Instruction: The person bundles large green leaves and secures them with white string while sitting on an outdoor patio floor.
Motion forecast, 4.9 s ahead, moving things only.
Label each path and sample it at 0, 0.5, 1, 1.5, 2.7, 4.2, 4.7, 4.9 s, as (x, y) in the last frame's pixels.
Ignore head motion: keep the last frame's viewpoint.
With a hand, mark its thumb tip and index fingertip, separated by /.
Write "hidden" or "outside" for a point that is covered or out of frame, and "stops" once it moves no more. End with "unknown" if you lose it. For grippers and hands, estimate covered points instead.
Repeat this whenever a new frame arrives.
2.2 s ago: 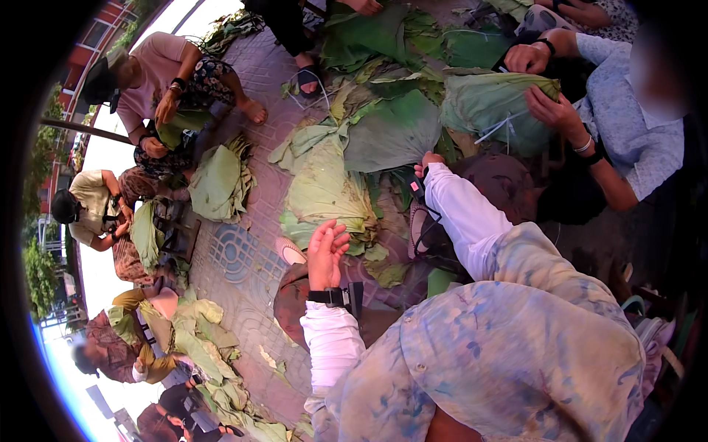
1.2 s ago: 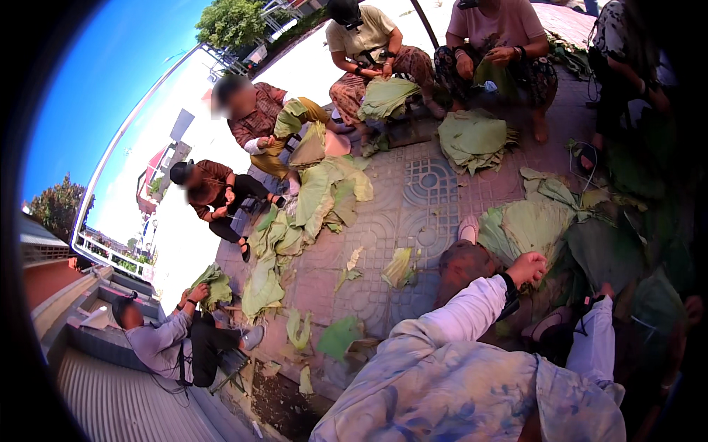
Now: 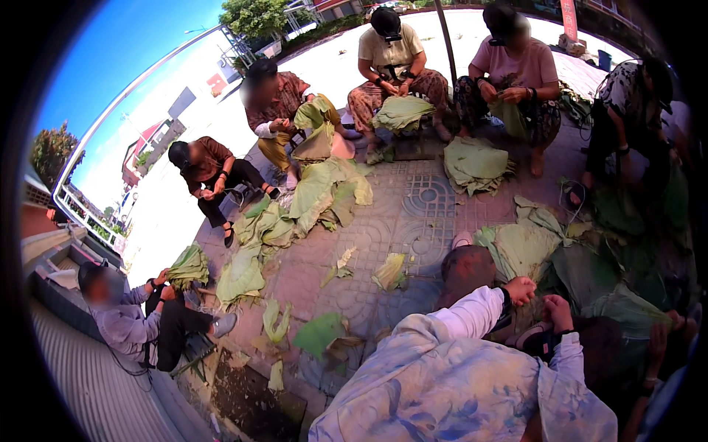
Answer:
right hand: (547, 300)/(544, 301) (538, 301)/(536, 301) (539, 299)/(538, 300) (532, 295)/(532, 298) (524, 303)/(523, 300) (541, 301)/(536, 298) (526, 303)/(523, 301) (529, 303)/(525, 300)

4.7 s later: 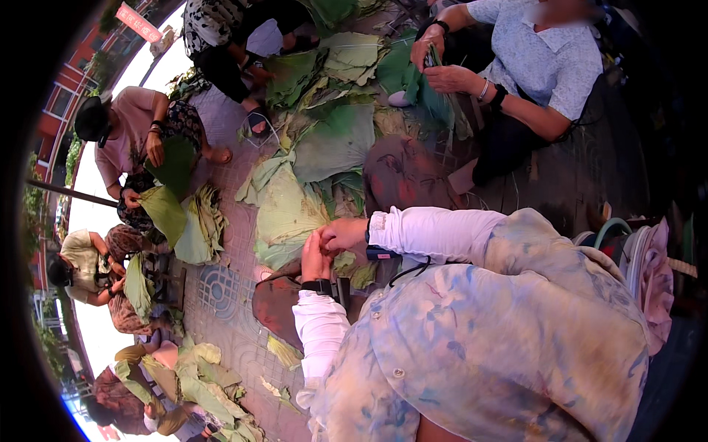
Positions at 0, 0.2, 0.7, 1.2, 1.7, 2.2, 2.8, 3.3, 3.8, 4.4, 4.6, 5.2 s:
left hand: (313, 232)/(326, 227) (311, 235)/(322, 230) (315, 231)/(323, 228) (322, 220)/(328, 220) (324, 221)/(331, 221) (322, 220)/(332, 220) (309, 240)/(319, 235) (237, 252)/(246, 238) (204, 280)/(209, 270) (218, 264)/(224, 257) (225, 257)/(229, 253) (242, 250)/(245, 247)
right hand: (328, 248)/(326, 249) (328, 246)/(325, 248) (331, 239)/(330, 240) (334, 237)/(333, 241) (335, 238)/(335, 241) (332, 253)/(331, 253) (328, 245)/(326, 249) (298, 238)/(288, 242) (266, 345)/(260, 346) (283, 347)/(271, 346) (281, 345)/(274, 340) (268, 317)/(271, 314)

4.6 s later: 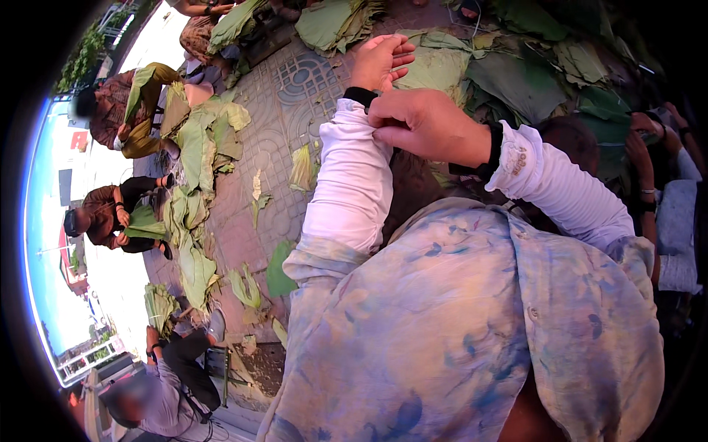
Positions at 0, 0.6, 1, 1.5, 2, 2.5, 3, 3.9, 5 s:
left hand: (401, 36)/(402, 39) (412, 50)/(412, 52) (421, 54)/(418, 57) (404, 49)/(402, 53) (399, 50)/(393, 53) (407, 58)/(395, 54) (414, 68)/(406, 65) (353, 46)/(349, 44) (332, 47)/(327, 44)
right hand: (385, 136)/(384, 125) (406, 103)/(407, 105) (395, 119)/(392, 104) (379, 134)/(374, 130) (359, 135)/(355, 122) (359, 132)/(344, 118) (374, 92)/(367, 107) (422, 301)/(348, 249) (610, 345)/(452, 214)

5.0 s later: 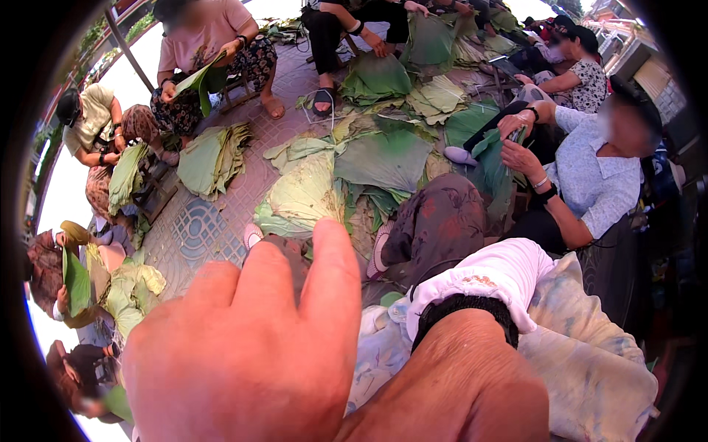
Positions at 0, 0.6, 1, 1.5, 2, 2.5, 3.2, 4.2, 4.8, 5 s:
bundle of large green leaves: (489, 149) (489, 149) (489, 149) (489, 149) (489, 149) (489, 149) (391, 129) (278, 174) (276, 160) (275, 164)
white string: hidden hidden hidden hidden hidden hidden (423, 106) (269, 160) (275, 146) (266, 148)
left hand: (208, 211)/(204, 207) (279, 256)/(268, 231) (316, 202)/(324, 193) (323, 227)/(328, 226) (329, 220)/(334, 219) (333, 225)/(336, 224) (321, 209)/(329, 207) (283, 199)/(287, 191) (284, 194)/(284, 181) (278, 188)/(280, 179)
right hand: outside outside (349, 256)/(317, 257) (380, 190)/(372, 194) (497, 170)/(504, 166) (503, 161)/(504, 151) (425, 120)/(425, 116) (341, 166)/(311, 149) (331, 132)/(323, 126) (331, 136)/(326, 129)

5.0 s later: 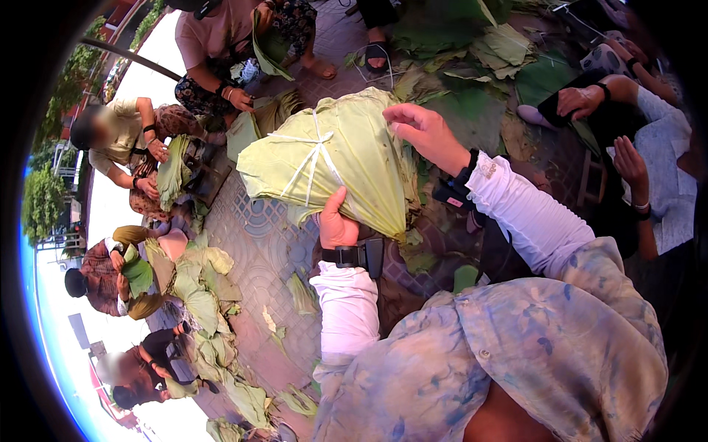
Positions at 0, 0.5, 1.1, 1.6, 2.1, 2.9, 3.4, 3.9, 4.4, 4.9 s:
bundle of large green leaves: (334, 160) (335, 191) (335, 161) (335, 135) (359, 179) (369, 181) stops
white string: (320, 145) (318, 162) hidden hidden (365, 163) (372, 181) (371, 180) (373, 176) stops
left hand: (342, 189)/(342, 175) (351, 168)/(361, 165) (348, 168)/(362, 152) (352, 165)/(365, 151) (362, 179)/(365, 173) (381, 214)/(384, 211) (378, 211)/(378, 213) (323, 140)/(328, 130) (303, 154)/(309, 145) (296, 155)/(303, 145)
right hand: (397, 127)/(389, 116) (380, 185)/(373, 153) (388, 171)/(371, 155) (390, 176)/(373, 146) (384, 200)/(373, 172) (415, 168)/(404, 150) (414, 174)/(403, 162) (404, 171)/(397, 160) (383, 161)/(382, 161) (379, 189)/(376, 187)

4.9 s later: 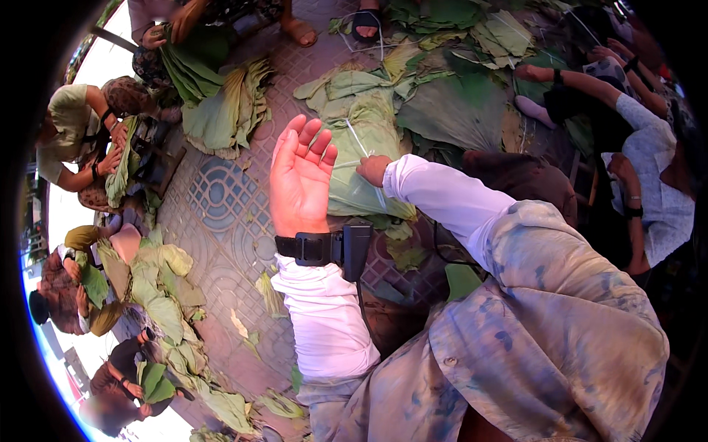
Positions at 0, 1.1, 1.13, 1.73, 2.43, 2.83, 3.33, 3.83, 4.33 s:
white string: (366, 158) (366, 150) (365, 150) (332, 186) hidden hidden hidden hidden hidden
left hand: (290, 135)/(301, 120) (303, 120)/(310, 108) (302, 120)/(310, 108) (285, 128)/(293, 115) (292, 123)/(299, 112) (299, 122)/(305, 111) (326, 155)/(330, 146) (366, 170)/(369, 165) (407, 201)/(404, 193)
right hand: (369, 176)/(364, 173) (359, 125)/(356, 130) (358, 123)/(355, 128) (386, 160)/(383, 154) (383, 217)/(372, 207) (397, 216)/(382, 204) (398, 195)/(392, 182) (415, 207)/(415, 203) (436, 268)/(438, 271)

